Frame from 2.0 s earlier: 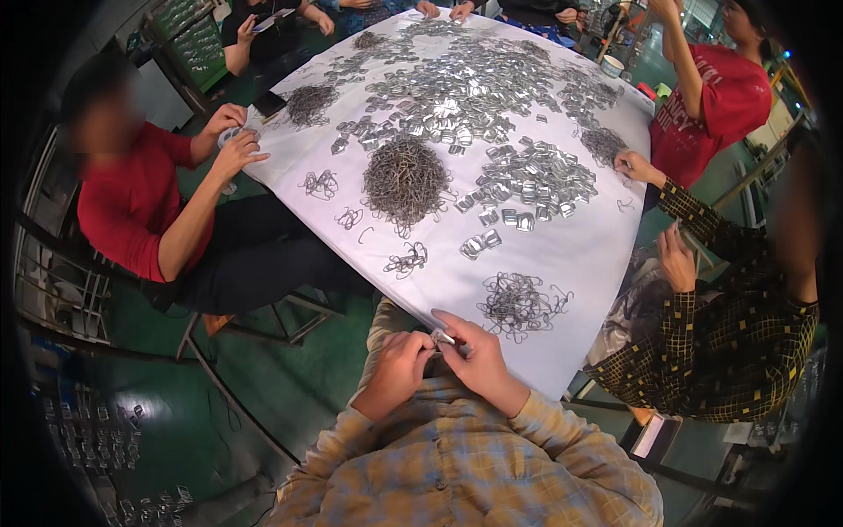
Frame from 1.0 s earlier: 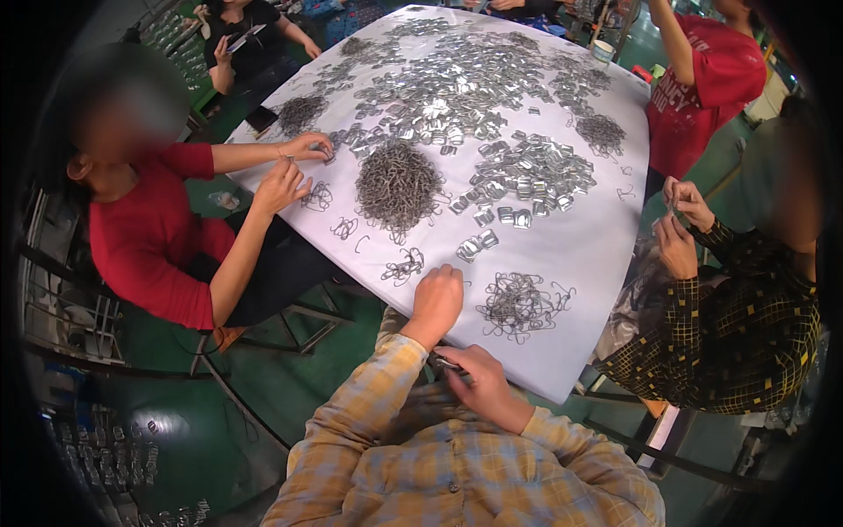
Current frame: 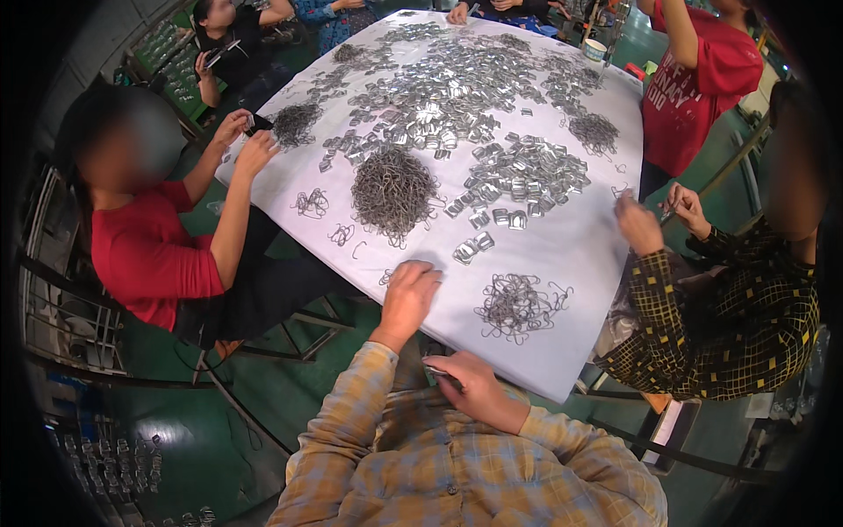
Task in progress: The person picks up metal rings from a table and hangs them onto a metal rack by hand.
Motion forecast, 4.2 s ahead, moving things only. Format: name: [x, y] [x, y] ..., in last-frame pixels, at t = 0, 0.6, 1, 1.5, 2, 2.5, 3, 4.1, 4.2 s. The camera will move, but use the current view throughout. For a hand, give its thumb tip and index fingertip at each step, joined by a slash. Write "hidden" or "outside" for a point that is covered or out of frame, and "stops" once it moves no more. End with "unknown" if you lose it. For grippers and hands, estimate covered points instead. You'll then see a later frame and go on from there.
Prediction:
chain of linked metal buckles and hooks: [439, 373] [442, 370] [440, 368] [440, 369] [445, 354] [445, 355] [437, 355] [417, 356] [418, 357]
bent wire hook: hidden hidden [462, 273] [461, 285] [432, 344] hidden hidden hidden hidden
left hand: [434, 286]/[438, 275] [475, 297]/[475, 293] [469, 277]/[470, 277] [458, 286]/[459, 282] [431, 345]/[430, 343] [437, 342]/[436, 339] [430, 352]/[431, 347] [409, 355]/[406, 354] [409, 355]/[406, 354]
right hand: [441, 380]/[427, 359] [446, 377]/[432, 358] [443, 377]/[430, 357] [444, 376]/[432, 355] [449, 361]/[453, 328] [443, 359]/[448, 326] [434, 361]/[438, 334] [495, 262]/[491, 238] [495, 257]/[490, 234]

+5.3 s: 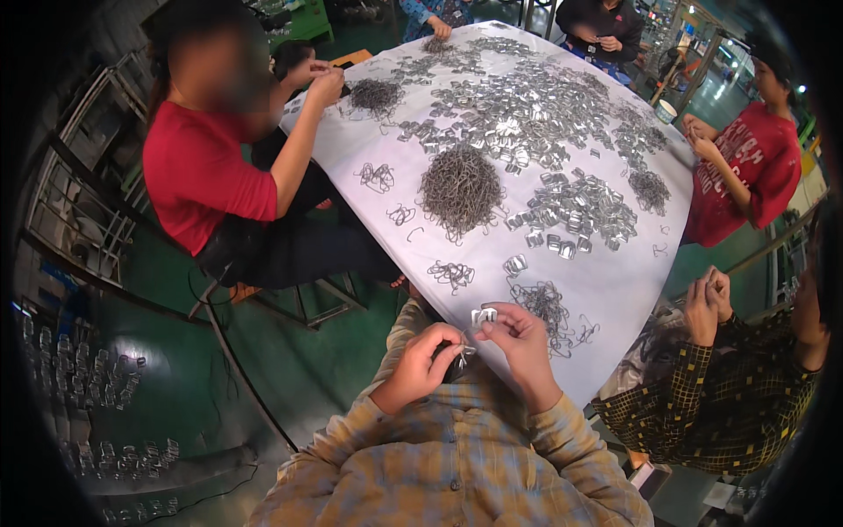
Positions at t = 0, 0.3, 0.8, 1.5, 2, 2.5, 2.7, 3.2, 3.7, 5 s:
chain of linked metal buckles and hooks: [464, 353] [463, 346] [472, 348] [479, 358] [481, 362] [474, 355] stops
flat silver buckle: [483, 318] [475, 331] [475, 344] hidden hidden hidden hidden hidden hidden hidden
bent wire hook: hidden hidden hidden hidden [513, 295] [496, 311] [490, 317] [466, 344] hidden hidden
left hand: [457, 347]/[455, 344] [458, 347]/[455, 343] [456, 352]/[456, 349] [472, 324]/[474, 320] [508, 306]/[507, 303] [490, 319]/[486, 315] [485, 325]/[480, 319] [464, 350]/[457, 342] [466, 358]/[462, 348] [468, 352]/[466, 346]
right hand: [485, 324]/[482, 307] [477, 339]/[474, 312] [479, 353]/[475, 312] [481, 364]/[483, 337] [481, 370]/[483, 342] [477, 363]/[480, 335] [478, 362]/[482, 334] [476, 358]/[484, 331] [475, 361]/[479, 334] [477, 355]/[485, 326]

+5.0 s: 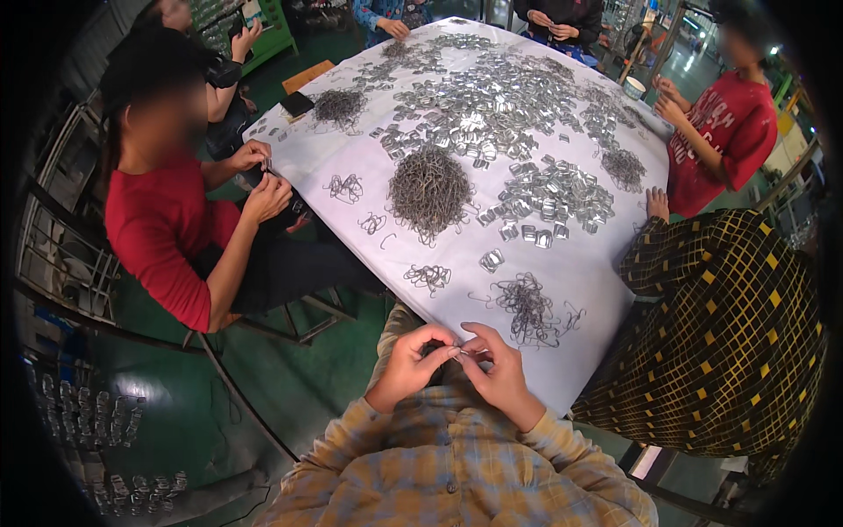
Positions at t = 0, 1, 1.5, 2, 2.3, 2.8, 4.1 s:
flat silver buckle: [495, 258] [502, 260] [464, 327] [467, 349] hidden hidden hidden
left hand: [454, 352]/[451, 346] [449, 348]/[445, 344] [453, 346]/[450, 341] [448, 341]/[451, 336] [477, 307]/[476, 306] [474, 308]/[474, 304] [447, 343]/[446, 340]
right hand: [463, 354]/[467, 325] [500, 265]/[504, 260] [464, 337]/[460, 327] [464, 361]/[464, 351] [463, 369]/[464, 360] [462, 368]/[464, 357] [492, 287]/[497, 277]

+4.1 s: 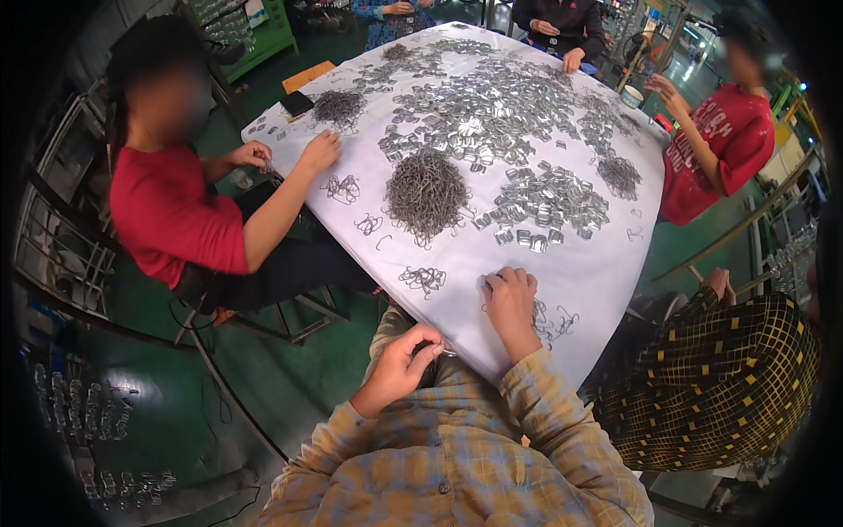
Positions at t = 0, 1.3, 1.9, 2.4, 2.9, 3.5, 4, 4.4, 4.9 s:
chain of linked metal buckles and hooks: [445, 349] [455, 363] [454, 368] [447, 368] [452, 359] [459, 350] [452, 352] [438, 354] [438, 359]
flat silver buckle: [486, 285] [457, 365] hidden hidden hidden hidden hidden hidden hidden
bent wire hook: hidden hidden hidden [489, 289] [465, 300] [458, 339] hidden hidden hidden
left hand: [438, 347]/[438, 344] [477, 309]/[477, 308] [478, 304]/[475, 302] [473, 298]/[472, 298] [465, 306]/[461, 304] [452, 349]/[448, 346] [444, 349]/[442, 347] [432, 347]/[429, 342] [431, 353]/[427, 350]
right hand: [484, 292]/[490, 281] [460, 371]/[464, 366] [456, 377]/[459, 370] [452, 376]/[456, 370] [456, 367]/[461, 362] [462, 355]/[466, 350] [452, 359]/[456, 352] [499, 317]/[503, 313] [540, 261]/[547, 256]

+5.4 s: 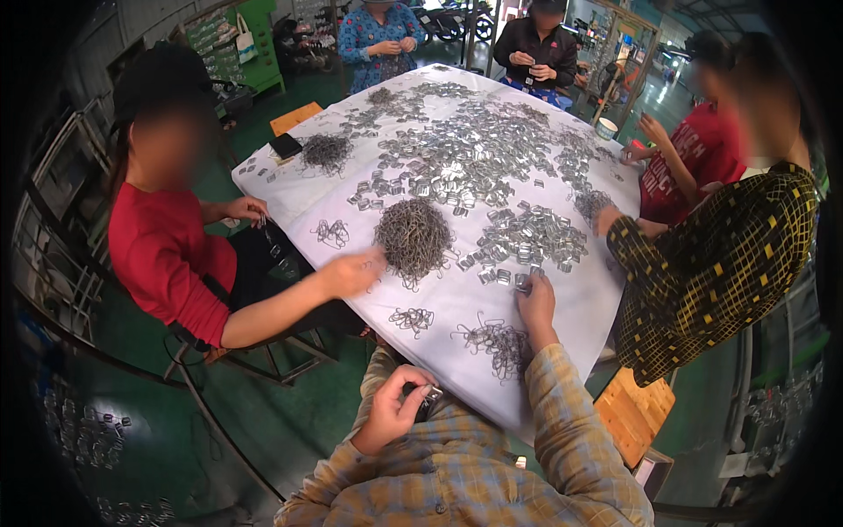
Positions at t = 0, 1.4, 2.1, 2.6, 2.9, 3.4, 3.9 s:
chain of linked metal buckles and hooks: [431, 395] [442, 391] [449, 392] [444, 395] [444, 396] [448, 396] [457, 385]
flat silver buckle: [523, 282] [456, 376] [456, 392] hidden hidden hidden hidden
bent wire hook: hidden hidden hidden hidden hidden [461, 318] [457, 341]
left hand: [426, 388]/[422, 385] [437, 386]/[435, 383] [448, 344]/[451, 342] [450, 334]/[450, 335] [456, 334]/[454, 335] [452, 327]/[452, 326] [455, 347]/[455, 345]
right hand: [519, 291]/[526, 283] [455, 387]/[458, 388] [450, 402]/[456, 399] [445, 403]/[451, 400] [446, 405]/[452, 402] [447, 405]/[453, 403] [457, 391]/[463, 391]

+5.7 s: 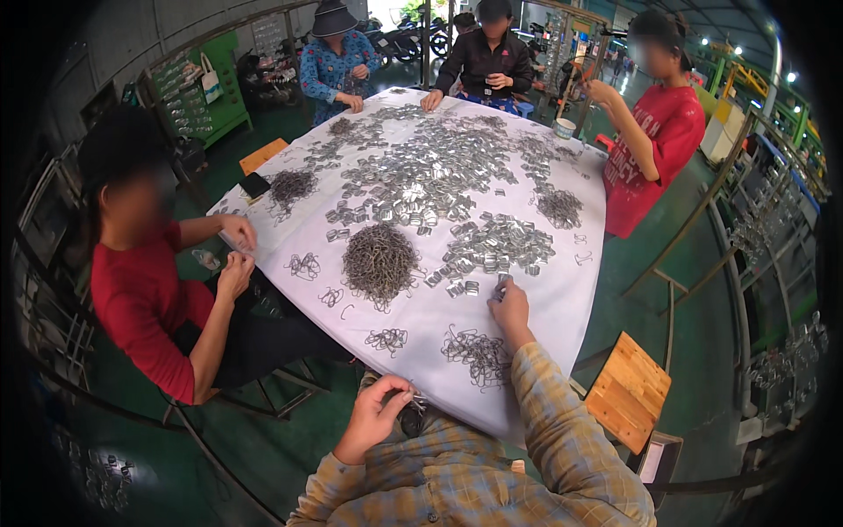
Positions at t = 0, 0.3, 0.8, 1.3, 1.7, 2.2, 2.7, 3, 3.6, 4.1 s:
chain of linked metal buckles and hooks: [416, 399] [418, 399] [431, 391] [438, 396] [440, 407] [433, 414] [432, 415] [426, 416] [435, 396] [430, 394]
flat silver buckle: [499, 291] [487, 305] [445, 354] [437, 390] hidden hidden hidden hidden hidden hidden
bent wire hook: hidden hidden hidden hidden hidden hidden hidden [455, 337] [435, 359] [428, 384]
left hand: [409, 394]/[408, 391] [411, 392]/[410, 391] [426, 385]/[426, 382] [424, 401]/[425, 394] [441, 356]/[442, 351] [444, 349]/[444, 347] [442, 347]/[442, 343] [444, 350]/[446, 347] [429, 353]/[429, 353] [425, 387]/[423, 385]
right hand: [489, 302]/[498, 289] [476, 313]/[481, 301] [449, 367]/[445, 339] [444, 399]/[435, 380] [448, 413]/[437, 397] [441, 420]/[429, 405] [438, 420]/[426, 406] [435, 420]/[423, 404] [442, 400]/[441, 386] [434, 401]/[438, 375]

